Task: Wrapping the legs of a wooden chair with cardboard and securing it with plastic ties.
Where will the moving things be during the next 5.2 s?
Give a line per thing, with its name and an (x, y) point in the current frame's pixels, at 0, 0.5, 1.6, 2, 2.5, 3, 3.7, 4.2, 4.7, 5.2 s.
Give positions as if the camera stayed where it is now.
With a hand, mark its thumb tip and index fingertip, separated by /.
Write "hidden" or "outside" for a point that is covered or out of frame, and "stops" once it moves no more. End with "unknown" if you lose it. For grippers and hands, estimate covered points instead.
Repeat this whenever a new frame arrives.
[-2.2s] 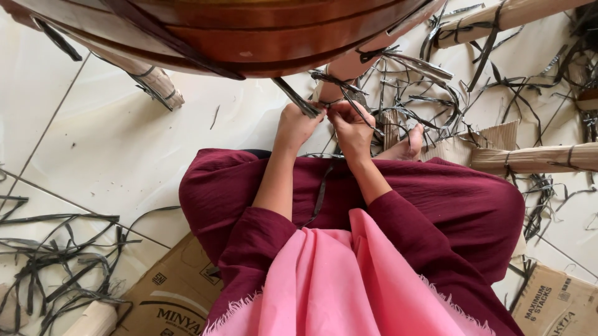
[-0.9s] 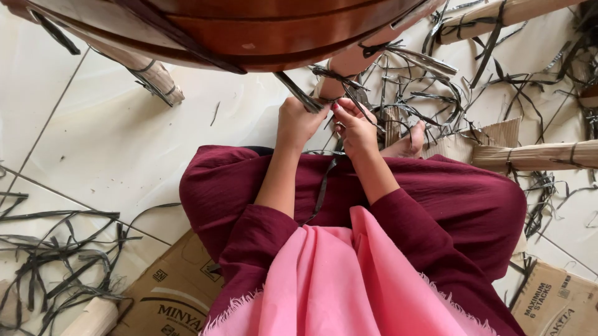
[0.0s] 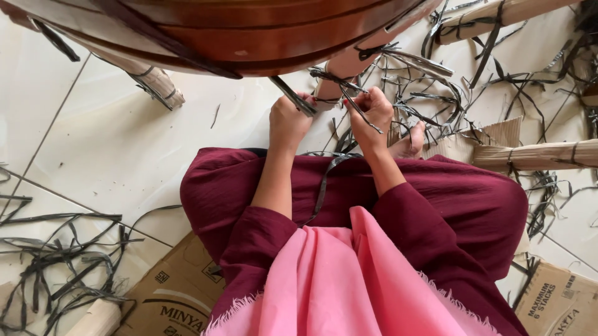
wooden chair: (248, 33) (248, 33) (248, 33) (248, 33) outside outside outside outside outside outside
wide black plastic strip: (323, 184) (328, 177) (325, 181) (327, 178) (325, 196) stops
left hand: (314, 101)/(314, 102) (327, 128)/(320, 124) (328, 138)/(326, 129) (335, 113)/(305, 88) (340, 90)/(330, 72) (300, 102)/(294, 89) (279, 108)/(221, 113) (209, 127)/(184, 123) (186, 136)/(163, 145) (214, 122)/(197, 123)
right hand: (347, 100)/(356, 102) (359, 155)/(356, 150) (354, 150)/(355, 148) (356, 137)/(356, 135) (331, 88)/(345, 66) (297, 112)/(310, 89) (287, 118)/(282, 105) (321, 118)/(317, 112) outside (352, 25)/(353, 16)

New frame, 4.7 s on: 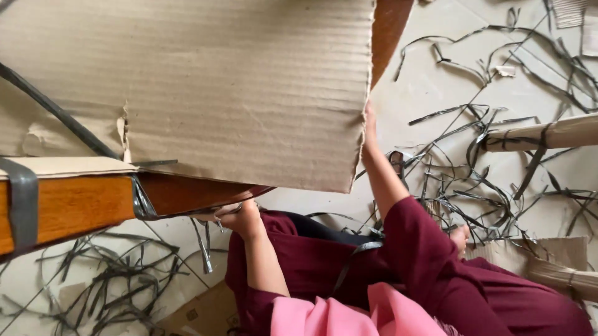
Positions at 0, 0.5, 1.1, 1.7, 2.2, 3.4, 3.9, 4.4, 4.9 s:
wooden chair: (206, 107) (285, 105) (394, 138) (439, 168) (407, 180) (391, 231) stops
left hand: (246, 195)/(227, 198) (271, 189)/(258, 188) (287, 193)/(280, 192) (298, 174)/(291, 161) (339, 215)/(287, 190) (394, 224)/(404, 211) (373, 232)/(371, 233) (379, 237)/(378, 235) (382, 229)/(394, 198)
right hand: (366, 93)/(358, 89) (397, 135)/(399, 127) (419, 196)/(443, 183) (432, 199)/(455, 193) (415, 207)/(440, 193) (405, 213)/(427, 206) (405, 214)/(428, 206) (403, 225)/(416, 220) (409, 210)/(441, 200)

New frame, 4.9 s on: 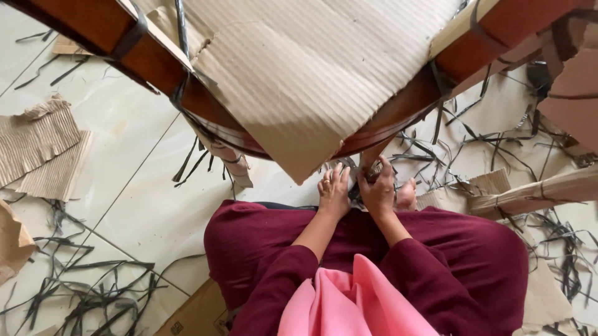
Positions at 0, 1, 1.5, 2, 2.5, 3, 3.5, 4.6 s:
thin black plastic tie: hidden hidden hidden hidden hidden (331, 193) (372, 185) (419, 260)
left hand: (344, 199)/(347, 169) (336, 195)/(332, 182) (352, 209)/(345, 199) (346, 206)/(346, 199) (336, 206)/(340, 203) (330, 202)/(326, 186) (354, 197)/(355, 190) (398, 247)/(394, 246)
right hand: (358, 172)/(380, 156) (354, 167)/(380, 156) (364, 194)/(380, 173) (368, 195)/(368, 193) (364, 194)/(368, 186) (336, 189)/(339, 179) (401, 204)/(397, 188) (438, 279)/(437, 274)

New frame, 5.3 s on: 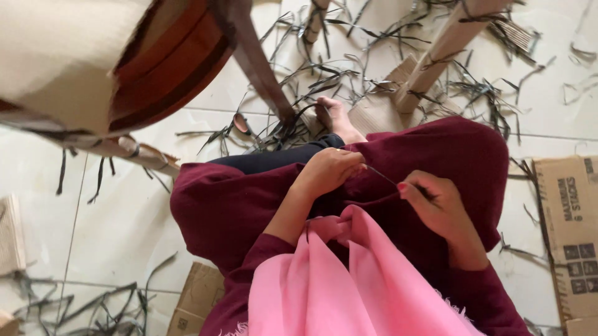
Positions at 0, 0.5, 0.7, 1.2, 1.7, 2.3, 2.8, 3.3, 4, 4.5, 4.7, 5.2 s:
wide black plastic strip: hidden hidden hidden hidden hidden (324, 178) (223, 216) (203, 206) (206, 183) stops
thin black plastic tie: (381, 175) (380, 166) (372, 159) (357, 154) (357, 149) (335, 153) (189, 208) (175, 224) (163, 237) (57, 248) (21, 262) (42, 256)
left hand: (360, 168)/(361, 164) (368, 166)/(364, 167) (350, 168)/(352, 160) (344, 195)/(351, 189) (369, 164)/(379, 150) (291, 199)/(293, 183) (206, 263)/(193, 253) (183, 257)/(172, 250) (60, 285)/(43, 288) (68, 297)/(61, 289) (74, 297)/(65, 289) (67, 293)/(75, 293)
right hand: (402, 185)/(403, 198) (392, 169)/(392, 166) (389, 160)/(390, 160) (360, 167)/(359, 149) (356, 173)/(343, 156) (321, 170)/(322, 166) (190, 220)/(170, 213) (172, 216)/(163, 213) (173, 248)/(164, 235) (63, 251)/(58, 250) (32, 261)/(19, 264) (52, 256)/(42, 257)

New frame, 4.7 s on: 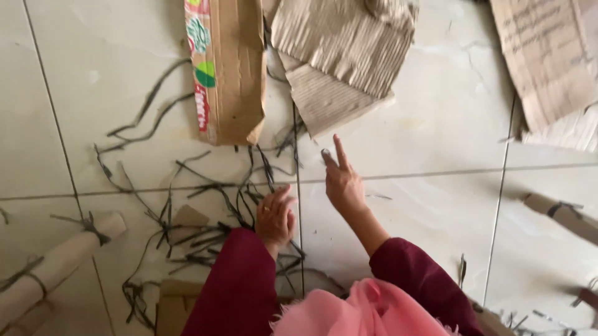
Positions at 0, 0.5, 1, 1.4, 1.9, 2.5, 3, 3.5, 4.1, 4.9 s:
long corrugated cardboard sheet: (327, 98) (328, 101) (364, 164) (370, 217) outside outside outside outside outside outside
torn ribbed cardboard piece: (346, 39) (346, 39) (400, 115) (404, 180) (397, 245) stops
thin black plastic tie: (326, 156) (323, 150) (353, 204) (377, 275) outside outside outside outside hidden hidden
left hand: (289, 212)/(296, 199) (295, 209)/(292, 207) (297, 207)/(293, 208) (294, 204)/(295, 202) outside outside outside outside outside outside
right hand: (331, 172)/(323, 155) (328, 171)/(321, 148) (355, 211)/(349, 203) (377, 270)/(372, 271) outside outside outside outside outside outside

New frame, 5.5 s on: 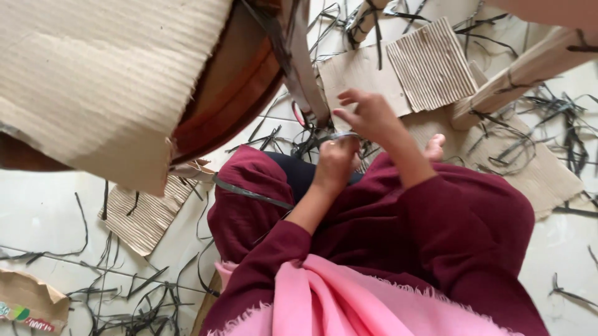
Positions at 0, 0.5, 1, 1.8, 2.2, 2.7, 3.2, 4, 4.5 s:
scissors: (322, 136) (344, 166) (374, 155) (395, 81) (394, 90) (386, 90) (394, 95) (376, 110) (408, 148)
left hand: (352, 152)/(356, 150) (326, 142)/(314, 143) (350, 97)/(342, 83) (370, 109)/(383, 95) (372, 117)/(376, 104) (373, 116)/(376, 100) (368, 139)/(345, 117) (365, 148)/(364, 120) (354, 154)/(350, 167)
right hand: (336, 113)/(338, 99) (383, 135)/(379, 128) (378, 169)/(375, 166) (379, 97)/(382, 100) (412, 98)/(421, 79) (379, 125)/(396, 129) (388, 129)/(400, 123) (373, 133)/(379, 117) (385, 161)/(401, 159)

